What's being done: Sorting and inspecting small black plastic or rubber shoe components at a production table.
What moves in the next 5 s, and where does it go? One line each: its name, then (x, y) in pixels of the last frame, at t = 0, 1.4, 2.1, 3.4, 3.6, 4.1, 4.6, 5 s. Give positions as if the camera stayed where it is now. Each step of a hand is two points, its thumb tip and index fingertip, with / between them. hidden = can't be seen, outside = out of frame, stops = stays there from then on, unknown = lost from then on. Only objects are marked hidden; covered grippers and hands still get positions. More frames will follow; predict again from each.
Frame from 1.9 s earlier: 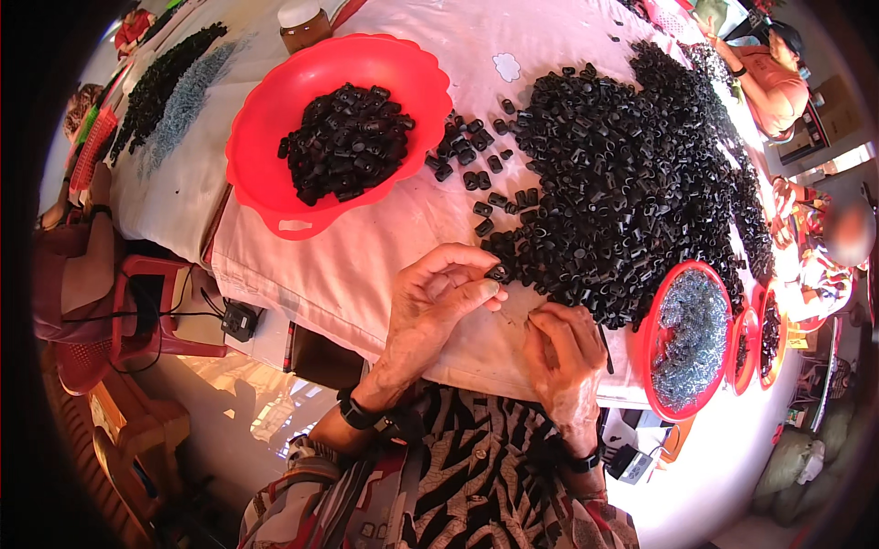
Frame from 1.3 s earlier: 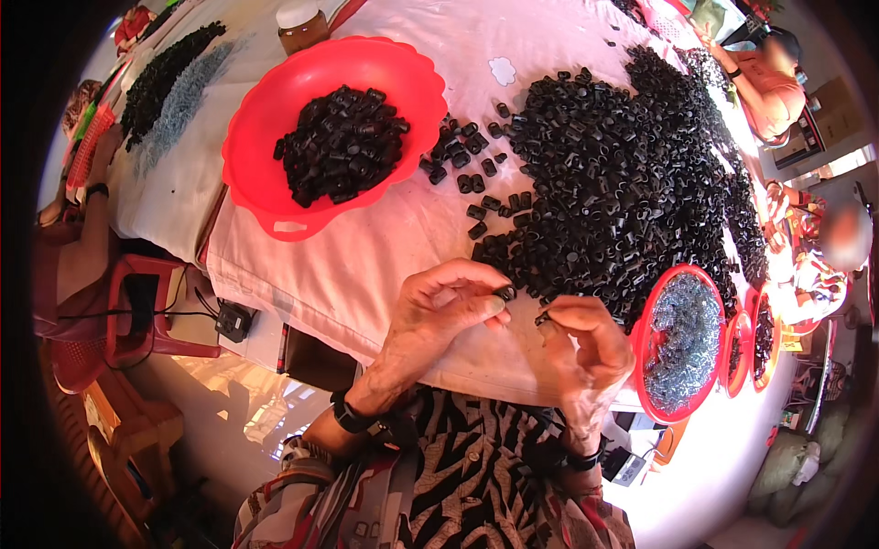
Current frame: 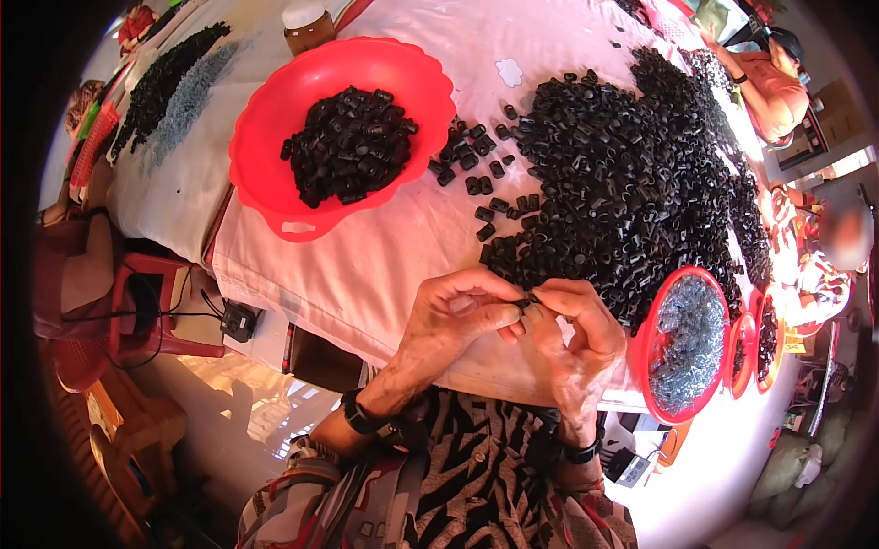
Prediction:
black plastic cap: hidden hidden hidden (464, 258) (478, 259) (495, 276) (524, 310) (529, 315)
left hand: (514, 313)/(519, 301) (515, 304)/(517, 294) (464, 249)/(463, 222) (455, 270)/(469, 250) (468, 271)/(471, 254) (481, 283)/(490, 262) (511, 317)/(516, 302) (517, 320)/(522, 307)
right hand: (534, 312)/(542, 297) (519, 313)/(539, 286) (553, 336)/(561, 325) (654, 340)/(655, 327) (656, 343)/(655, 328) (653, 346)/(653, 334) (574, 344)/(585, 327) (545, 326)/(554, 312)

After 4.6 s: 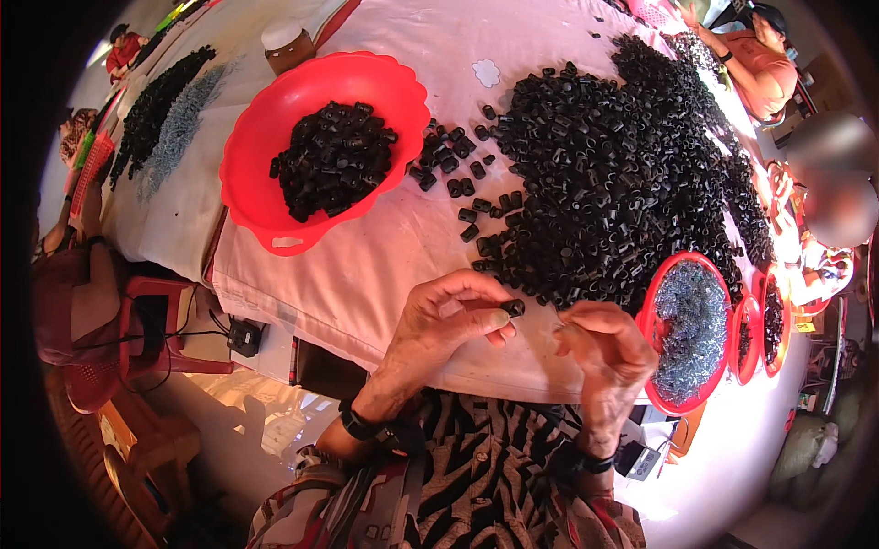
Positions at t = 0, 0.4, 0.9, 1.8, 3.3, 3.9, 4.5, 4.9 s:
black plastic cap: (512, 309) (518, 313) (471, 267) (456, 262) (510, 296) (510, 292) stops
left hand: (500, 316)/(504, 301) (506, 319)/(510, 306) (459, 275)/(467, 254) (445, 273)/(455, 255) (498, 304)/(508, 287) (498, 301)/(505, 286) (495, 299)/(503, 286) (494, 294)/(498, 288)
right hand: (567, 340)/(576, 322) (535, 323)/(542, 309) (562, 308)/(569, 295) (498, 288)/(495, 279) (523, 299)/(533, 290) (520, 298)/(526, 282) (501, 311)/(523, 280) (503, 307)/(514, 281)

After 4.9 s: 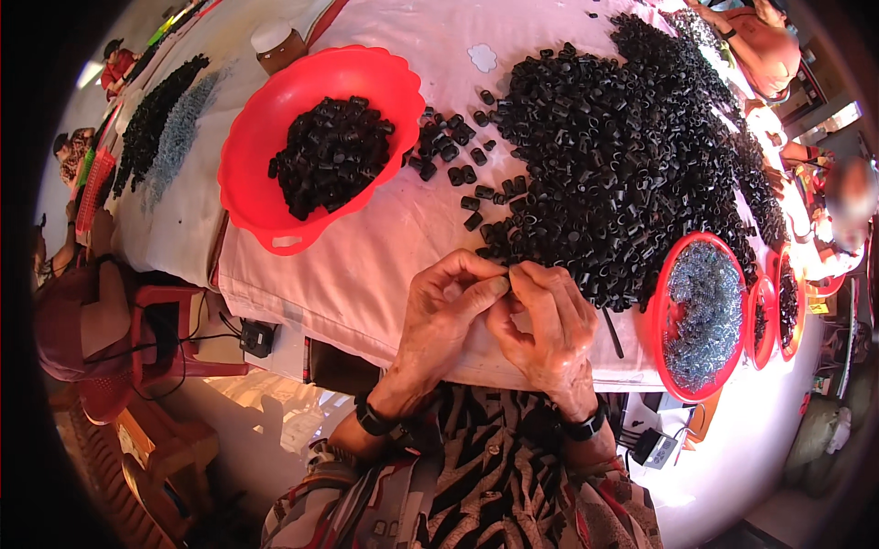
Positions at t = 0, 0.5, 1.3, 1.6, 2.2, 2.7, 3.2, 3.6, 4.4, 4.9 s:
black plastic cap: hidden hidden hidden hidden hidden (492, 257) (487, 276) (487, 274) (491, 275) (507, 290)
left hand: (498, 284)/(501, 277) (496, 281)/(504, 275) (323, 173)/(316, 157) (476, 242)/(485, 225) (480, 247)/(490, 232) (491, 266)/(494, 232) (474, 285)/(480, 266) (478, 282)/(481, 267) (482, 285)/(484, 266) (492, 301)/(496, 283)
right hand: (508, 296)/(517, 269) (510, 293)/(527, 266) (578, 314)/(590, 300) (599, 323)/(605, 311) (692, 349)/(696, 340) (665, 325)/(669, 313) (662, 321)/(662, 312) (660, 320)/(661, 314) (637, 329)/(643, 317) (526, 300)/(531, 281)

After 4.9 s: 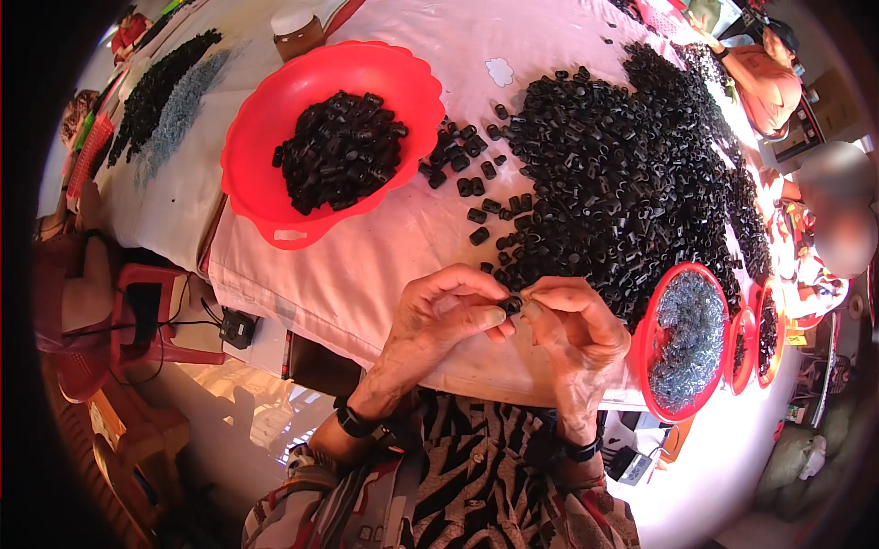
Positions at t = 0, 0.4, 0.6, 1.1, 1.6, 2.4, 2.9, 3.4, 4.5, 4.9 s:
black plastic cap: (511, 305) (510, 301) (484, 277) (469, 265) (470, 266) (513, 287) (528, 297) stops
left hand: (496, 314)/(500, 296) (498, 312)/(504, 292) (480, 290)/(484, 270) (460, 278)/(467, 255) (461, 279)/(468, 257) (503, 298)/(512, 281) (516, 306)/(523, 291) (518, 311)/(528, 301) (517, 302)/(527, 293) (518, 303)/(524, 299)
right hand: (529, 316)/(536, 298) (526, 318)/(533, 305) (574, 309)/(582, 292) (518, 295)/(523, 287) (506, 308)/(509, 296) (541, 316)/(548, 300) (548, 306)/(555, 293) (549, 306)/(559, 303) (522, 317)/(547, 284) (524, 315)/(543, 290)

